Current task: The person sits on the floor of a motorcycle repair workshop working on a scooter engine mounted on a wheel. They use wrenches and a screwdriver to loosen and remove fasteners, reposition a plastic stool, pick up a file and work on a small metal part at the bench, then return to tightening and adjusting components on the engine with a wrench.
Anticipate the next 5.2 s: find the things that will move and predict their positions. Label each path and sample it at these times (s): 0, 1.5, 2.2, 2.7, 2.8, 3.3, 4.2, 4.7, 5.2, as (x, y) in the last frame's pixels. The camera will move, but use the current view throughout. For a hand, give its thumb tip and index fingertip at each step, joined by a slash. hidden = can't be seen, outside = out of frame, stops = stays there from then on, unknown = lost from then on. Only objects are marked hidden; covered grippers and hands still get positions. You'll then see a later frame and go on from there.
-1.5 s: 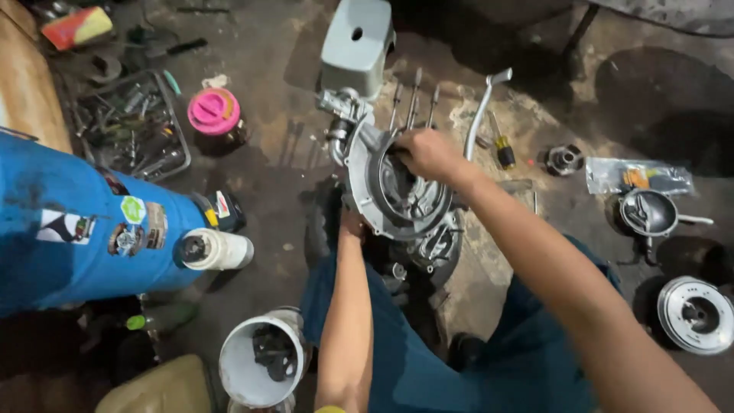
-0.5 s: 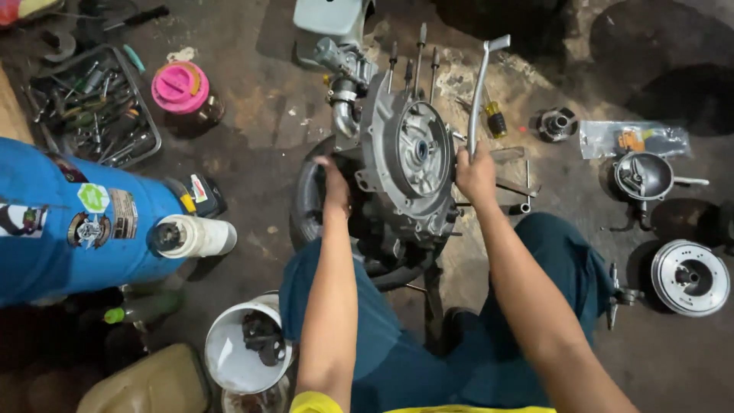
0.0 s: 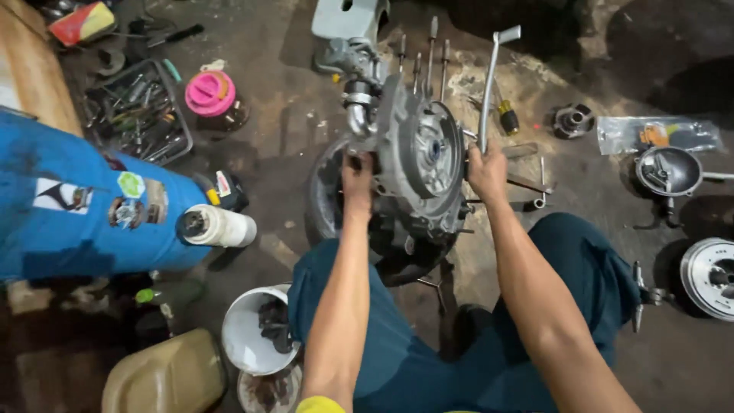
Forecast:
silver scooter engine: (413, 149) (405, 143) (416, 118) (408, 113) (407, 109) (404, 111) (406, 99) (442, 123) (444, 143)
left hand: (372, 152)/(358, 146) (355, 144)/(344, 148) (363, 114)/(341, 102) (367, 95)/(345, 99) (364, 95)/(343, 98) (365, 81)/(337, 88) (387, 109)/(333, 81) (430, 143)/(406, 63) (422, 165)/(418, 75)
right hand: (474, 149)/(475, 152) (463, 140)/(473, 131) (477, 116)/(489, 92) (468, 134)/(484, 106) (466, 133)/(483, 105) (464, 133)/(479, 107) (464, 121)/(466, 120) (462, 178)/(461, 175) (452, 191)/(450, 191)

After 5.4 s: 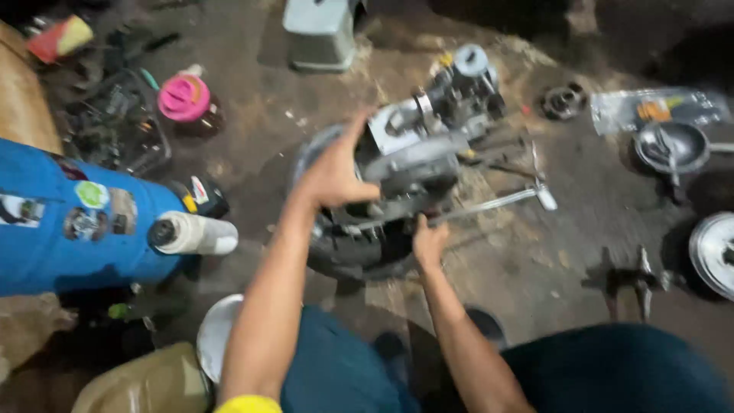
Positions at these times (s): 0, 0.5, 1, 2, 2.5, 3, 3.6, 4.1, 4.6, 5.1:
silver scooter engine: (413, 161) (407, 170) (409, 155) (427, 146) (416, 126) (419, 122) (426, 122) stops
left hand: (380, 187)/(375, 98) (362, 190)/(354, 112) (362, 170)/(329, 113) (496, 140)/(486, 135) (481, 124)/(477, 128) (480, 118)/(474, 120) (481, 119)/(477, 123) (482, 119)/(477, 125) (482, 120)/(478, 124) (512, 155)/(522, 144)
right hand: (420, 210)/(427, 207) (523, 168)/(535, 175) (522, 152)/(514, 160) (551, 98)/(539, 126) (538, 99)/(529, 108) (536, 81)/(537, 112) (530, 94)/(535, 115) (525, 97)/(527, 114) (528, 96)/(528, 112) (532, 100)/(534, 112)

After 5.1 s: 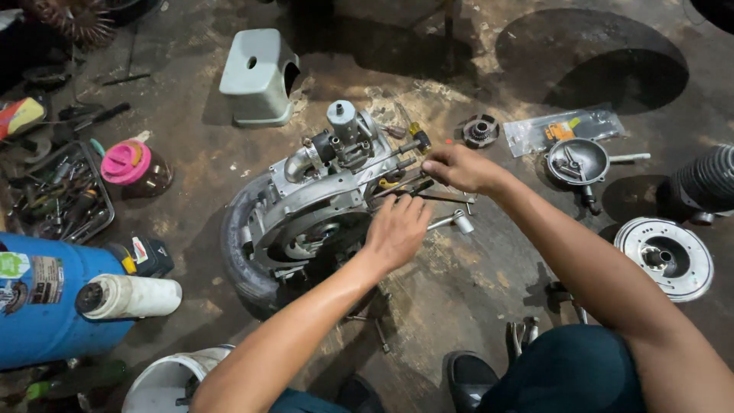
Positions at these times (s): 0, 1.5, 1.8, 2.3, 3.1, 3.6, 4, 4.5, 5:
left hand: (420, 216)/(425, 205) (397, 202)/(399, 179) (399, 197)/(404, 181) stops
right hand: (425, 168)/(430, 177) (426, 164)/(429, 176) (429, 164)/(430, 173) (429, 168)/(428, 167) (433, 170)/(434, 172) (433, 177)/(433, 173) (430, 166)/(437, 182) (431, 163)/(434, 180) (433, 181)/(428, 172)

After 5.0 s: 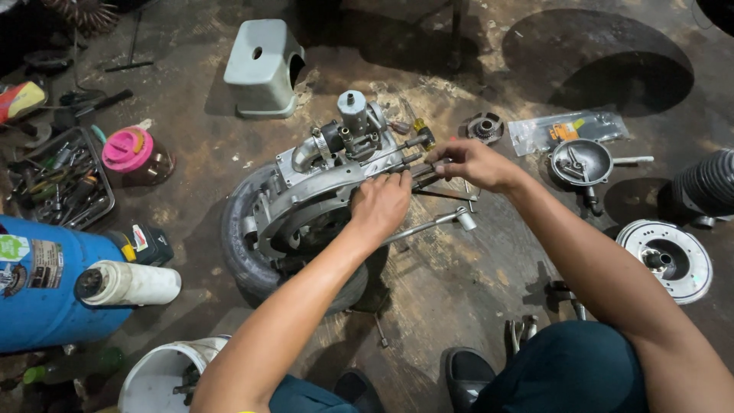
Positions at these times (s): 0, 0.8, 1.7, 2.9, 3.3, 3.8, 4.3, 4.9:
pale grey plastic stool: (264, 67) (264, 67) (264, 67) (282, 158) (229, 144) outside hidden hidden
left hand: (403, 189)/(407, 174) (410, 190)/(413, 165) (204, 183)/(204, 188) (271, 203)/(263, 190) (232, 185)/(218, 191) (45, 209)/(53, 213) unknown
right hand: (438, 172)/(433, 162) (441, 164)/(438, 152) (285, 140)/(293, 139) (297, 201)/(286, 168) (267, 224)/(241, 176) (89, 212)/(128, 115) unknown

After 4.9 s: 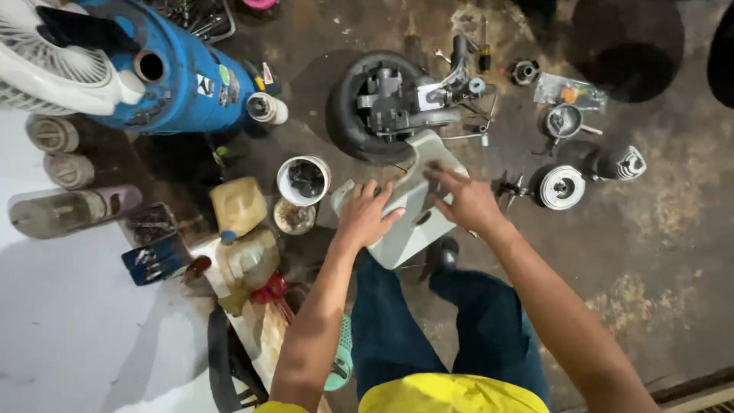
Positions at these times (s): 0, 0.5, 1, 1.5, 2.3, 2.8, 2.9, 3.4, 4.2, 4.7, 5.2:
pale grey plastic stool: (407, 204) (441, 199) (431, 216) (420, 230) stops
silver locking pliers: (467, 200) (467, 200) (467, 200) (462, 192) (472, 203) (514, 191) (532, 165) (522, 130) (508, 137) (491, 171) (497, 173)
green-handled screwdriver: hidden hidden (418, 245) (417, 241) (426, 232) (450, 192) (473, 157) (515, 137) (504, 120) (476, 160) (476, 160)
left hand: (402, 216)/(390, 190) (413, 214)/(401, 201) (410, 202)/(405, 193) (421, 243)/(422, 240) (420, 250)/(419, 238) (447, 212)/(447, 202) (473, 182)/(473, 171) (502, 160)/(507, 140) (485, 130)/(489, 124) (496, 168)/(493, 150) (503, 89)/(508, 66)
right hand: (437, 205)/(431, 173) (444, 202)/(468, 177) (444, 221)/(455, 212) (458, 203)/(466, 201) (472, 220)/(491, 209) (492, 219)/(505, 201) (499, 199)/(516, 179) (496, 145)/(509, 153) (488, 149)/(507, 157) (504, 140)/(509, 135) (508, 99)/(511, 108)

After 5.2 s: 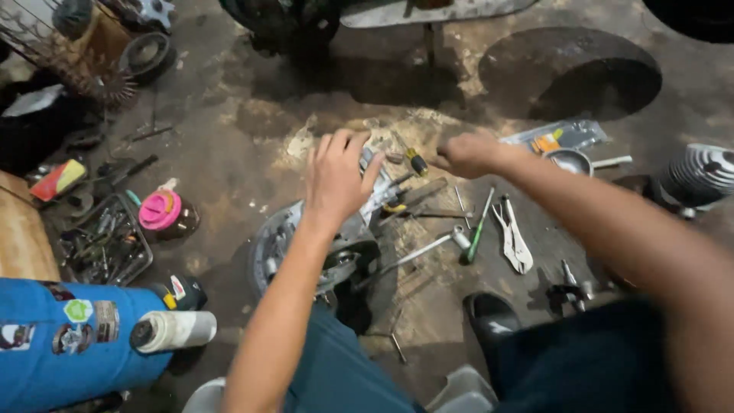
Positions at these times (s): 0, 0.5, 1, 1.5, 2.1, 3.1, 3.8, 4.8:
black smartphone: outside outside outside outside outside (24, 383) outside (14, 382)
left hand: (385, 163)/(371, 143) (371, 171)/(355, 154) (304, 200)/(291, 176) outside outside outside outside outside
right hand: (433, 165)/(451, 168) (403, 168)/(409, 188) (399, 113)/(405, 117) outside (25, 412)/outside (87, 380)/(110, 337) (65, 386)/(87, 347) (64, 383)/(102, 329)

